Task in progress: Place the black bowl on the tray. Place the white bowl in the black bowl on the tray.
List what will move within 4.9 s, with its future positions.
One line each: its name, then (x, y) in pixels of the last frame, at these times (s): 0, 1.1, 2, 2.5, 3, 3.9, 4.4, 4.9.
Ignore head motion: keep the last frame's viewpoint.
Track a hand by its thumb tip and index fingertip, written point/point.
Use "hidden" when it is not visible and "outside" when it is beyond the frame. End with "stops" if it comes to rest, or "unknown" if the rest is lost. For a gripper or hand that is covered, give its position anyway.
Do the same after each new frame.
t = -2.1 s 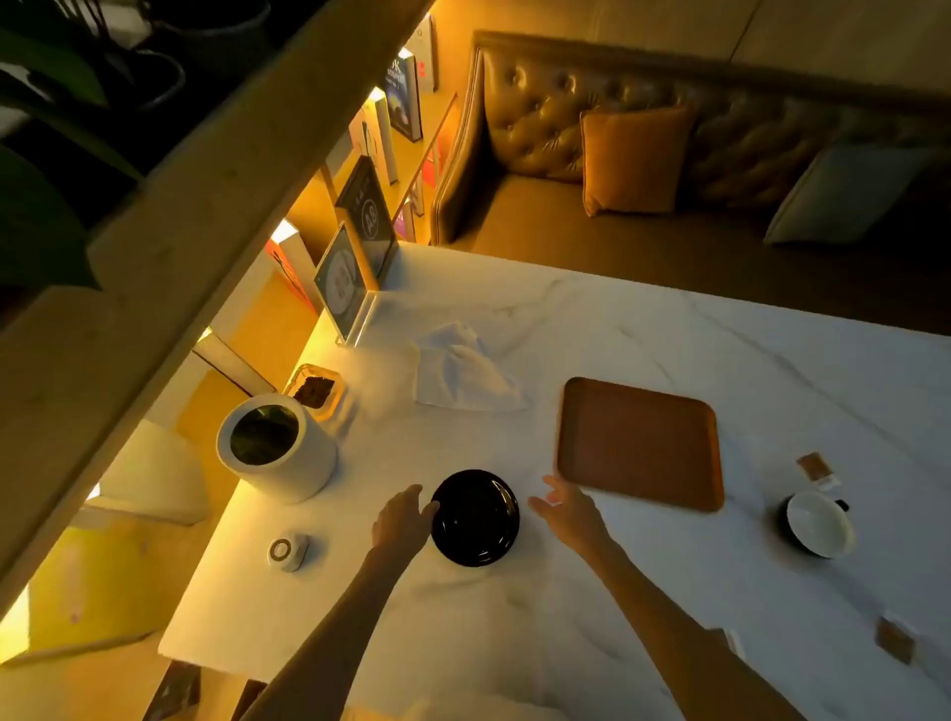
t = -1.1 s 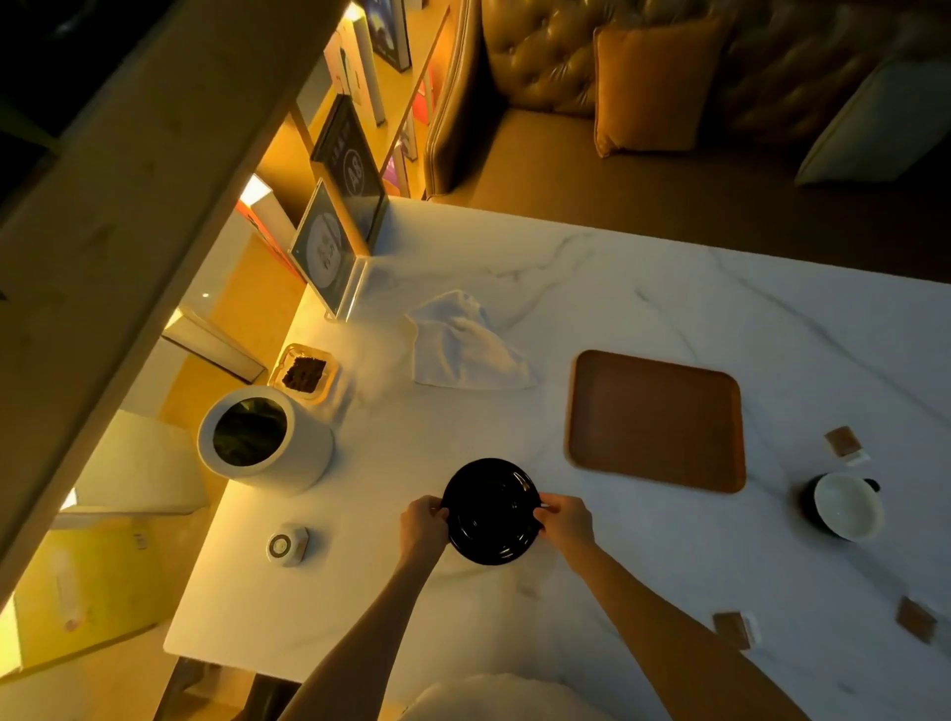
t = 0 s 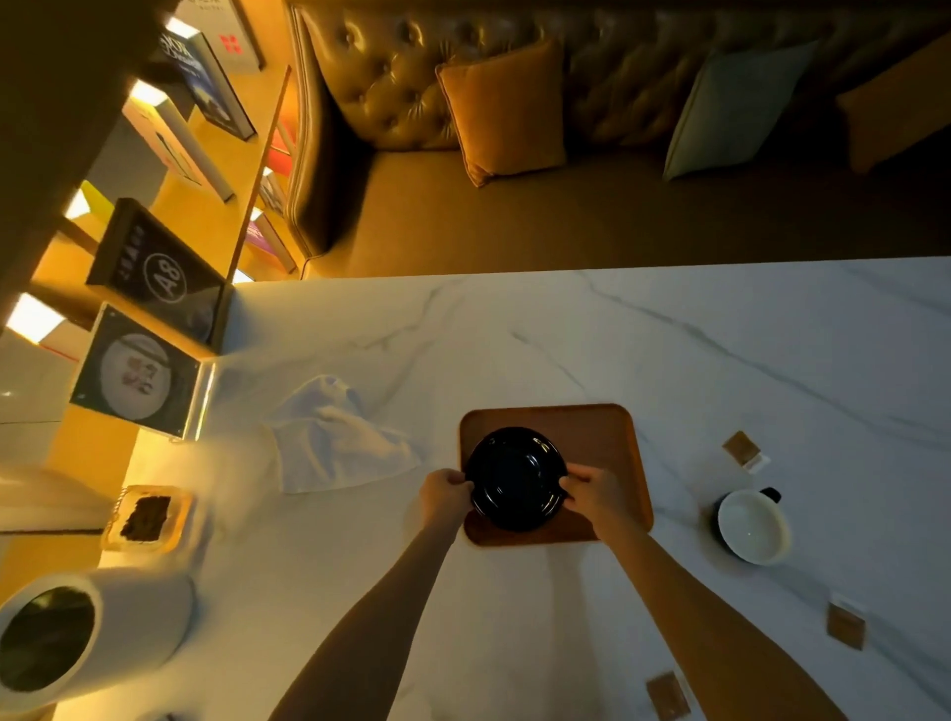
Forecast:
white cup with black outside and handle: (752, 526) (752, 526) (752, 526) (752, 526) (752, 526) (751, 527) (747, 528) (674, 544)
left hand: (469, 487)/(471, 482) (464, 476)/(461, 475) (464, 477)/(462, 475) (474, 486)/(451, 479) (586, 539)/(566, 533) (738, 519)/(713, 500) (735, 530)/(727, 514) (665, 576)/(640, 538)
right hand: (564, 486)/(564, 469) (553, 477)/(553, 472) (555, 474)/(551, 477) (568, 487)/(563, 491) (743, 587)/(733, 588) (784, 545)/(771, 530) (781, 545)/(769, 521) (716, 558)/(700, 521)

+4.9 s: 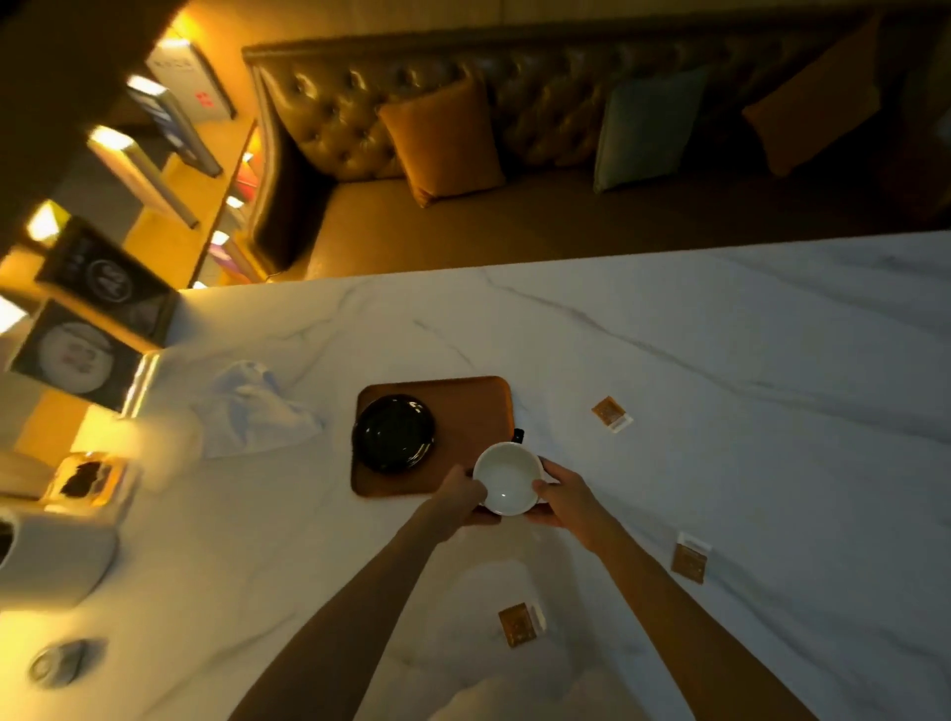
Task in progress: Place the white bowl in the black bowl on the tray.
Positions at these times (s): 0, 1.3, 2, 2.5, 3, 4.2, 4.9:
white cup with black outside and handle: (508, 477) (377, 466) (390, 430) stops
left hand: (488, 499)/(482, 475) (357, 493)/(357, 465) (374, 448)/(372, 430) (376, 451)/(374, 433) (380, 454)/(378, 436) (374, 451)/(378, 433) (373, 448)/(378, 432)
right hand: (535, 484)/(533, 458) (390, 474)/(400, 449) (404, 434)/(412, 420) stops

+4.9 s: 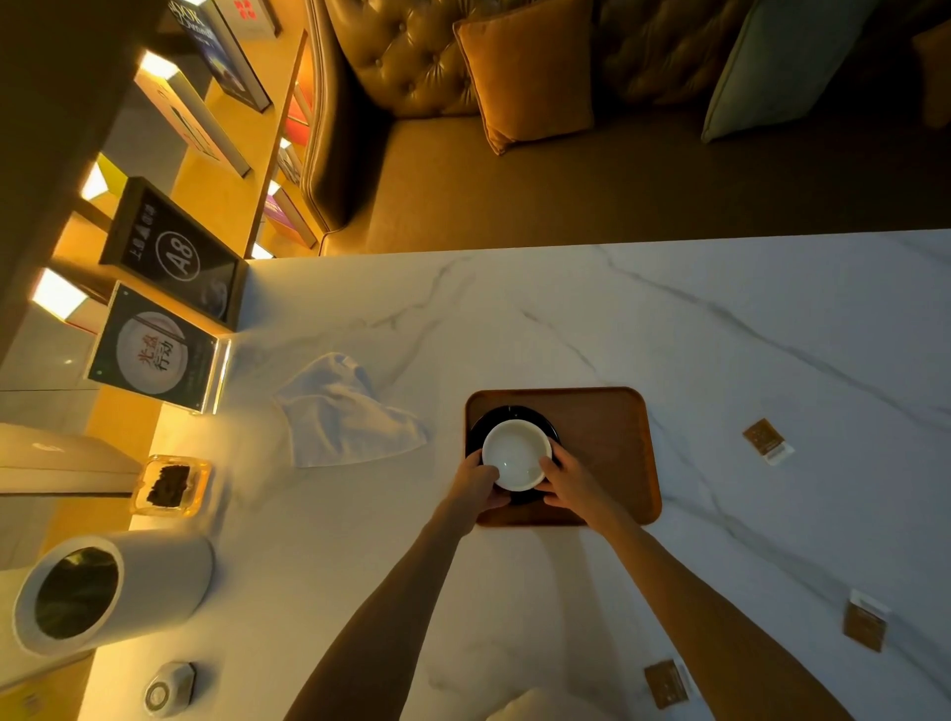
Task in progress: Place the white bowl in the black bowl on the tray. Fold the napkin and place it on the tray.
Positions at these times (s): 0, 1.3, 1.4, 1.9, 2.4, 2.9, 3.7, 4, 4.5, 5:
white cloth napkin: (343, 415) (343, 415) (343, 415) (343, 415) (347, 420) (310, 436) (225, 469) (209, 459) (274, 523) (176, 607)
left hand: (498, 477)/(495, 452) (388, 519)/(377, 508) (354, 516)/(343, 508) (263, 450)/(262, 452) (288, 460)/(289, 459) (202, 434)/(215, 439) outside outside outside unknown
right hand: (537, 456)/(539, 440) (531, 490)/(533, 493) (486, 482)/(491, 486) (283, 419)/(296, 421) (291, 405)/(308, 405) (306, 394)/(316, 381) (186, 408)/(172, 380) (159, 519)/(64, 457) (3, 545)/outside outside

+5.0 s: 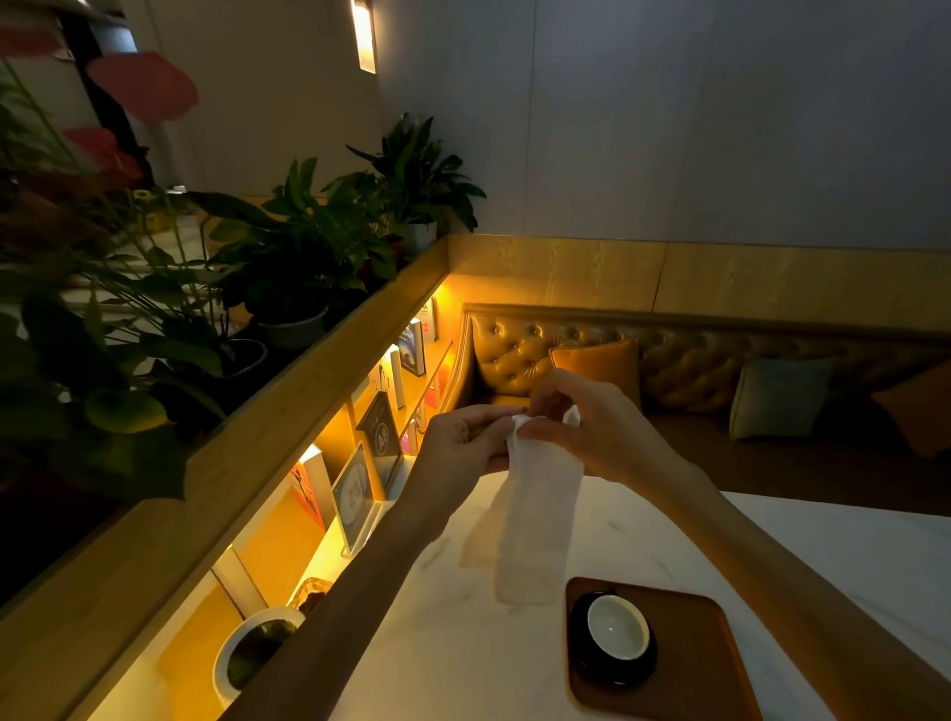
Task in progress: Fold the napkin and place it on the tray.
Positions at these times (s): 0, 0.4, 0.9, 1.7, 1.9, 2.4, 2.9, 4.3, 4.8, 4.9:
white cloth napkin: (530, 510) (521, 537) (530, 499) (541, 519) (558, 518) (582, 502) (608, 500) (565, 435) (547, 437) (547, 433)
left hand: (513, 419)/(528, 404) (520, 445)/(533, 424) (483, 445)/(489, 430) (531, 463)/(519, 437) (530, 500)/(523, 473) (539, 521)/(537, 491) (547, 543)/(545, 513) (443, 397)/(434, 393) (416, 395)/(409, 388) (412, 394)/(406, 388)
right hand: (519, 427)/(530, 411) (540, 459)/(541, 449) (577, 451)/(570, 427) (539, 438)/(535, 429) (542, 433)/(542, 424) (574, 424)/(575, 412) (607, 413)/(607, 401) (691, 383)/(696, 372) (689, 390)/(695, 381) (688, 385)/(692, 373)

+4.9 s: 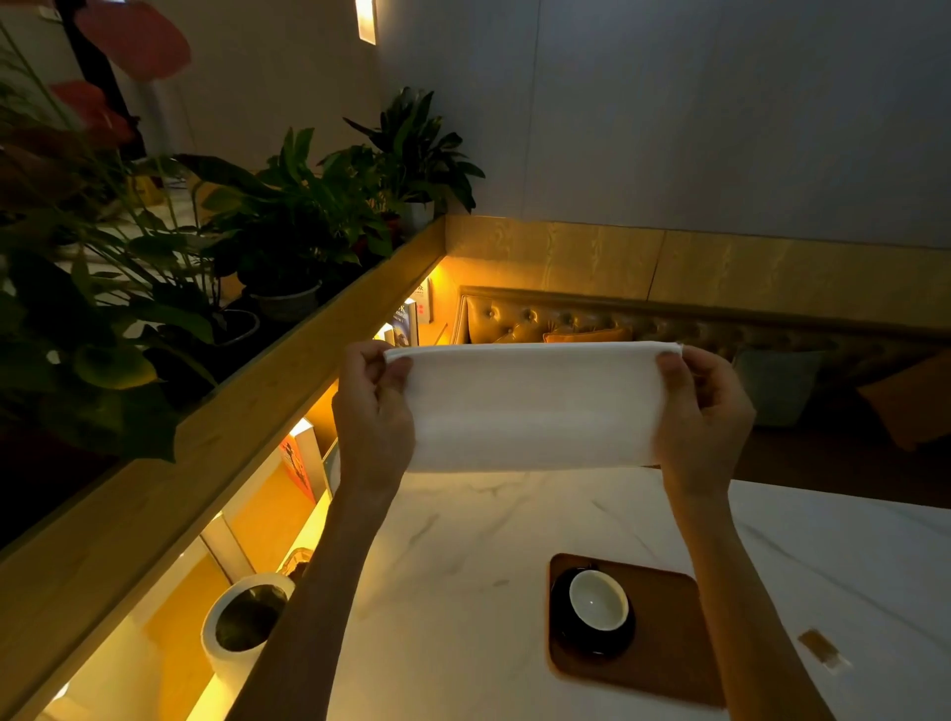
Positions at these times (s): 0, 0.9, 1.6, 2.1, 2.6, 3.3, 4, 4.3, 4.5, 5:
white cloth napkin: (535, 406) (524, 488) (508, 487) (515, 513) (519, 554) (548, 570) (713, 620) (776, 608) (790, 587) (776, 543)
left hand: (402, 358)/(395, 351) (513, 450)/(508, 437) (498, 474)/(511, 449) (482, 470)/(495, 471) (485, 513)/(496, 517) (513, 572)/(510, 539) (613, 595)/(666, 603) (678, 586)/(730, 590) (743, 588)/(750, 550) (736, 528)/(730, 501)
right hand: (673, 356)/(678, 345) (537, 455)/(541, 442) (516, 472)/(525, 446) (558, 478)/(549, 456) (560, 530)/(549, 519) (591, 578)/(585, 518) (768, 612)/(769, 603) (834, 613)/(824, 599) (852, 615)/(828, 562) (833, 555)/(804, 537)

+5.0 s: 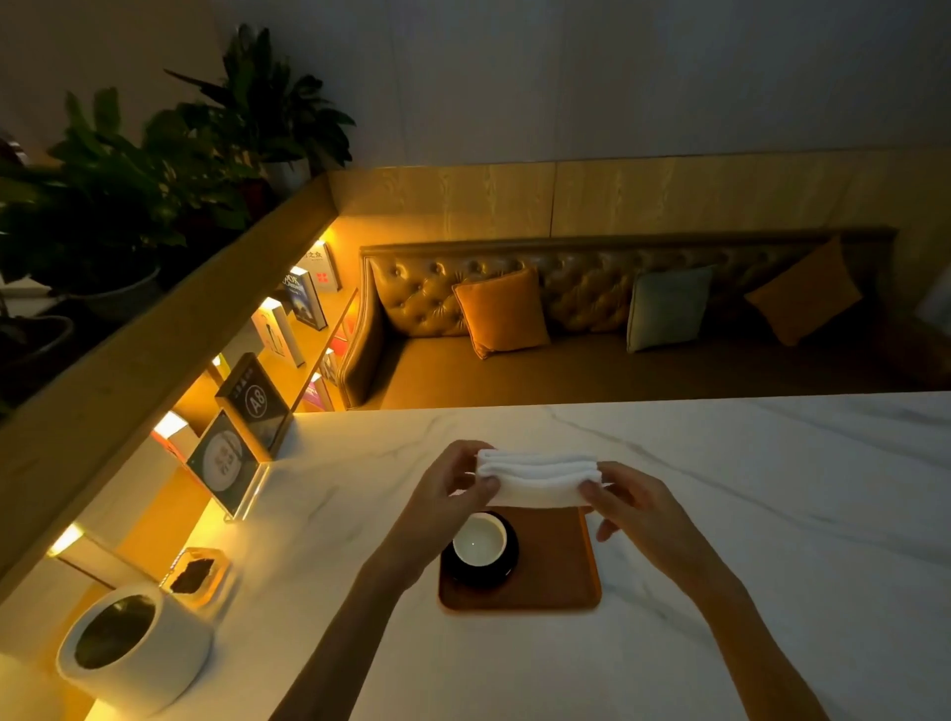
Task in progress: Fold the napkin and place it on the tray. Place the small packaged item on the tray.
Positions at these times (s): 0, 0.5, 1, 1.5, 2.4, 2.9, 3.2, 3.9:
white cloth napkin: (538, 479) (555, 544) (563, 563) (556, 574) stops
left hand: (502, 471)/(500, 446) (511, 517)/(529, 522) (529, 545)/(531, 547) (530, 563)/(519, 557) (512, 571)/(507, 580) (476, 677)/(468, 665) (502, 707)/(499, 701) outside
right hand: (583, 481)/(569, 467) (594, 532)/(587, 536) (586, 552)/(591, 557) (581, 563)/(589, 569) (605, 572)/(608, 575) (605, 694)/(608, 678) outside outside

